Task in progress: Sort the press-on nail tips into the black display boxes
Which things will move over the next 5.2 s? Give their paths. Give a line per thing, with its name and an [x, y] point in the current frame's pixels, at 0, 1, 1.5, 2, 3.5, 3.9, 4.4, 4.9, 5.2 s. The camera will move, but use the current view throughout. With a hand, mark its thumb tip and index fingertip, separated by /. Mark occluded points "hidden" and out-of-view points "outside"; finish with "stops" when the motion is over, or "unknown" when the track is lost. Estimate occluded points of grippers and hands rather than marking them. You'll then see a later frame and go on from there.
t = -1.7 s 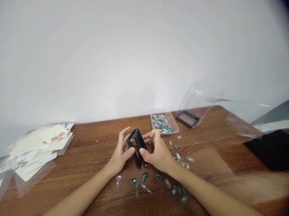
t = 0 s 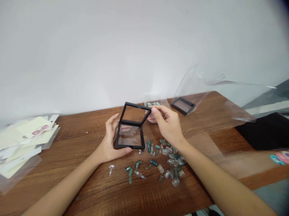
black hinged display box: [132, 126] [123, 116] [127, 119] [130, 121] [137, 128] [135, 125] stops
wide green nail tip: [149, 144] [149, 144] [148, 142] [147, 140] [127, 139] stops
wide green nail tip: hidden hidden hidden hidden hidden [156, 143] [157, 143] [155, 135] [153, 130]
left hand: [131, 147]/[118, 114] [128, 131]/[114, 110] [130, 136]/[119, 111] [130, 141]/[122, 113] [135, 148]/[126, 116] [133, 144]/[124, 115] [133, 145]/[125, 115] stops
right hand: [151, 109]/[148, 107] [152, 144]/[151, 143] [150, 138]/[148, 139] [152, 139]/[148, 137] [139, 139]/[137, 133] [160, 145]/[159, 143] [160, 143]/[158, 141] [157, 135]/[157, 137] [159, 134]/[157, 133]

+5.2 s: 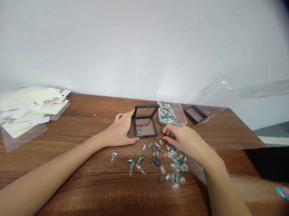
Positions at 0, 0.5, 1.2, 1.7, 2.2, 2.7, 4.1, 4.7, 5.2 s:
black hinged display box: [146, 121] [146, 121] [146, 121] [146, 121] [146, 121] [146, 121] [152, 132] [151, 128] [147, 121]
wide green nail tip: [162, 130] [161, 131] [159, 139] [159, 139] [160, 137] [161, 136] [146, 134] [140, 122] [140, 122]
left hand: [139, 139]/[138, 109] [139, 140]/[139, 109] [139, 139]/[138, 109] [139, 139]/[138, 110] [139, 139]/[138, 109] [139, 140]/[139, 109] [143, 155]/[146, 121] [142, 148]/[144, 116] [140, 138]/[138, 110]
right hand: [167, 136]/[165, 134] [166, 132]/[165, 133] [164, 140]/[163, 140] [163, 140]/[161, 140] [167, 133]/[166, 135] [166, 138]/[163, 136] [150, 135]/[148, 134] [160, 130]/[156, 131] [173, 143]/[170, 142]

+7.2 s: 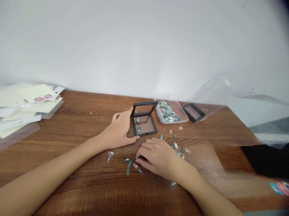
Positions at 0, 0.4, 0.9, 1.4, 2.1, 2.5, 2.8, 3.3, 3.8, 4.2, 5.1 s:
green glitter nail tip: [137, 158] [142, 155] [139, 156] [138, 155] [144, 134] stops
green nail tip: [130, 164] [130, 164] [130, 164] [130, 164] [130, 164] [130, 164] [130, 166] hidden hidden hidden [148, 140]
left hand: [138, 136]/[136, 108] [139, 137]/[135, 107] [139, 137]/[136, 107] [139, 138]/[137, 108] [140, 142]/[139, 110] stops
right hand: [137, 159]/[140, 158] [146, 152]/[140, 152] [142, 159]/[139, 155] [139, 158]/[138, 155] [146, 137]/[144, 133] [146, 139]/[143, 134] [132, 165]/[130, 162] [132, 163]/[135, 164] [140, 153]/[136, 154] [139, 156]/[139, 157] [150, 142]/[149, 141]

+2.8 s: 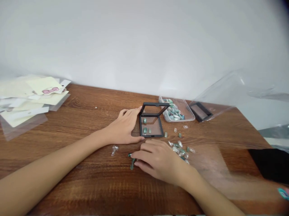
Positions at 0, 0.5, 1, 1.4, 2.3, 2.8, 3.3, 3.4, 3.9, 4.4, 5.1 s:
green nail tip: [134, 161] hidden hidden hidden [153, 137] [153, 131] stops
shiny dark green nail tip: [130, 155] [130, 155] [130, 155] [130, 155] [130, 155] [130, 155] [130, 155] [130, 155] [130, 155] [130, 160] [157, 132]
right hand: [136, 161]/[135, 158] [136, 158]/[139, 160] [145, 149]/[140, 150] [144, 152]/[143, 154] [154, 139]/[154, 138] [155, 132]/[154, 131] [151, 138]/[150, 139] [141, 148]/[143, 149] [133, 161]/[134, 162] [131, 162]/[133, 161] [159, 133]/[158, 131]

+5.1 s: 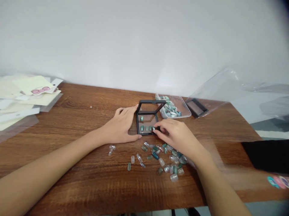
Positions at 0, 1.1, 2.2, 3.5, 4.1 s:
narrow green nail tip: [129, 166] hidden hidden [162, 129] [157, 128]
right hand: [156, 130]/[155, 128] [129, 167]/[134, 163] [160, 134]/[155, 134] [164, 131]/[162, 131] [159, 130]/[159, 129]

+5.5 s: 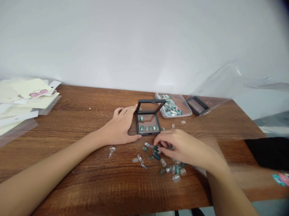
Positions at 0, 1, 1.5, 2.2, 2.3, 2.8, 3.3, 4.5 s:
black hinged display box: [149, 116] [146, 112] [144, 109] [149, 116] [150, 118] [152, 122] [152, 121] [148, 114]
translucent green nail tip: [163, 128] [164, 132] [160, 136] [159, 129] [156, 129] [149, 125] [148, 123] [144, 117]
left hand: [142, 137]/[141, 106] [142, 132]/[136, 103] [141, 129]/[134, 100] [141, 136]/[140, 105] [142, 139]/[142, 106] [142, 142]/[144, 110] [143, 143]/[145, 109] [141, 134]/[137, 104]
right hand: [161, 146]/[156, 147] [169, 132]/[167, 135] [164, 139]/[162, 135] [162, 131]/[160, 130] [160, 131]/[157, 130] [152, 126]/[150, 125] [151, 125]/[148, 124] [165, 139]/[166, 144]

